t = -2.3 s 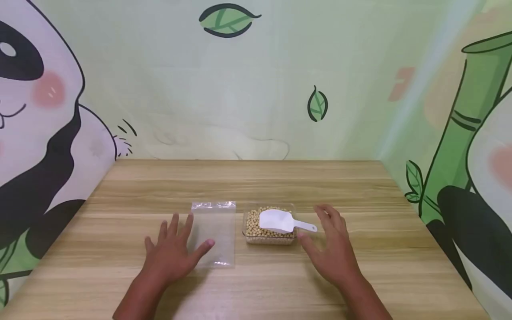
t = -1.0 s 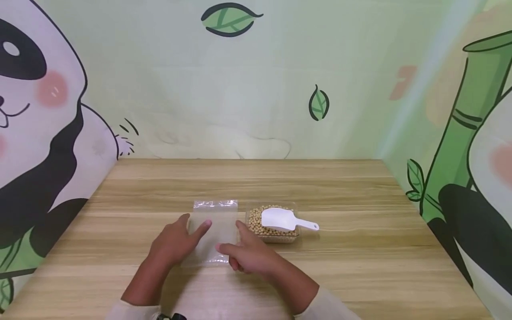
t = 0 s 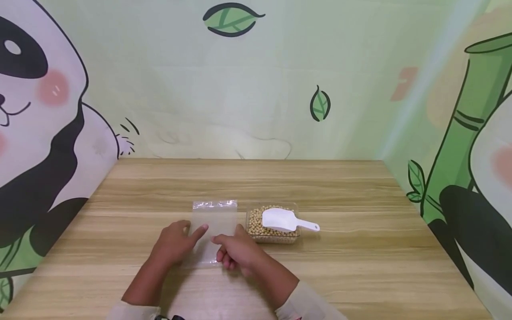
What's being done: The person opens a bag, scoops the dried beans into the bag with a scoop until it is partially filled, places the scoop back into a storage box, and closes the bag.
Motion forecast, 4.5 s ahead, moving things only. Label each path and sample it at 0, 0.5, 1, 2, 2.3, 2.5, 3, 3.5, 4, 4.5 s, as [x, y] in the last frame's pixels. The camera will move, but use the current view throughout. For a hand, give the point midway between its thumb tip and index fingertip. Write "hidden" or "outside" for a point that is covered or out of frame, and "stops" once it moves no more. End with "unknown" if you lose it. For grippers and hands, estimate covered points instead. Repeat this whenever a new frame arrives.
clear plastic zip bag: [213, 232] [208, 235] [203, 238] [210, 242] [222, 245] [227, 245] [239, 243] [244, 244] [245, 245] [249, 248]
left hand: [200, 220] [193, 220] [184, 214] [196, 209] [207, 210] [211, 207] [231, 213] [239, 213] [239, 218] [252, 226]
right hand: [220, 229] [222, 229] [217, 233] [228, 240] [234, 243] [239, 246] [248, 251] [251, 252] [250, 254] [259, 238]

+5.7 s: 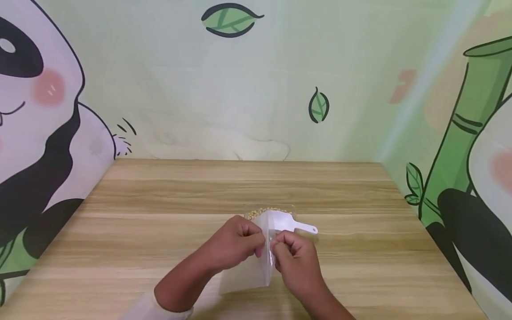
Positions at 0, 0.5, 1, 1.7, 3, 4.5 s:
clear plastic zip bag: [253, 260] [264, 245] [261, 237] [256, 243] [261, 235] [253, 241]
left hand: [254, 243] [242, 236] [225, 227] [239, 233] [256, 233] [249, 231]
right hand: [268, 243] [282, 240] [288, 237] [272, 241] [261, 238] [264, 231]

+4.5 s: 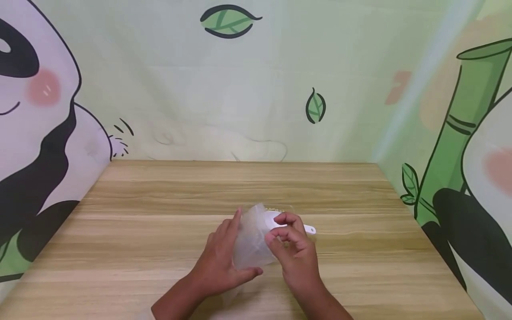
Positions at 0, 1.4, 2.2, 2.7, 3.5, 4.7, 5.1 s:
clear plastic zip bag: [252, 242] [255, 247] [251, 244] [248, 240] [231, 219] [226, 216] [227, 216]
left hand: [248, 232] [250, 239] [249, 237] [244, 234] [224, 214] stops
right hand: [263, 231] [273, 231] [274, 228] [269, 230] [307, 210] [297, 220] [302, 213]

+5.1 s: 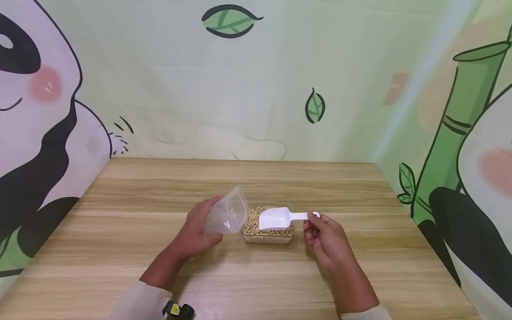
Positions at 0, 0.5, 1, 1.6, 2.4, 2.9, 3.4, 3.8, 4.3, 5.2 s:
white plastic scoop: [282, 218] [283, 217] [285, 215] [292, 213] [297, 216] [292, 217] [288, 219] stops

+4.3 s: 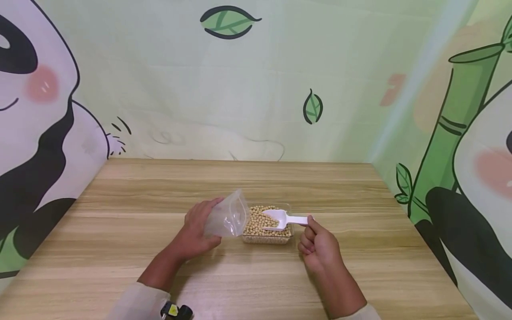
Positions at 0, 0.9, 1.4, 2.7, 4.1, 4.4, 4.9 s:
white plastic scoop: [282, 220] [283, 217] [281, 213] [264, 215] [285, 204] [294, 208] [294, 213]

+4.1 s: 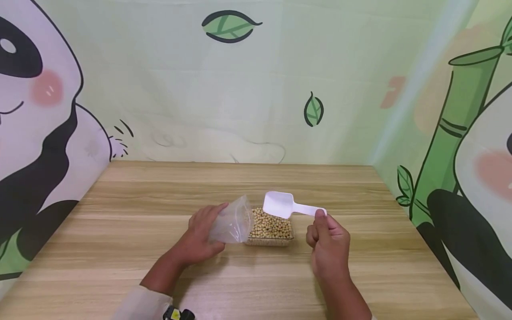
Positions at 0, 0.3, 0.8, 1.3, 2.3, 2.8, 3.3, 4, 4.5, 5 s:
white plastic scoop: [286, 206] [295, 210] [295, 215] [290, 219] [287, 219] [286, 220] [285, 219] [283, 212] [271, 214] [265, 216]
right hand: [310, 217] [305, 214] [295, 215] [299, 217] [303, 215] [305, 217] [307, 216] [309, 212] [300, 214] [295, 224]

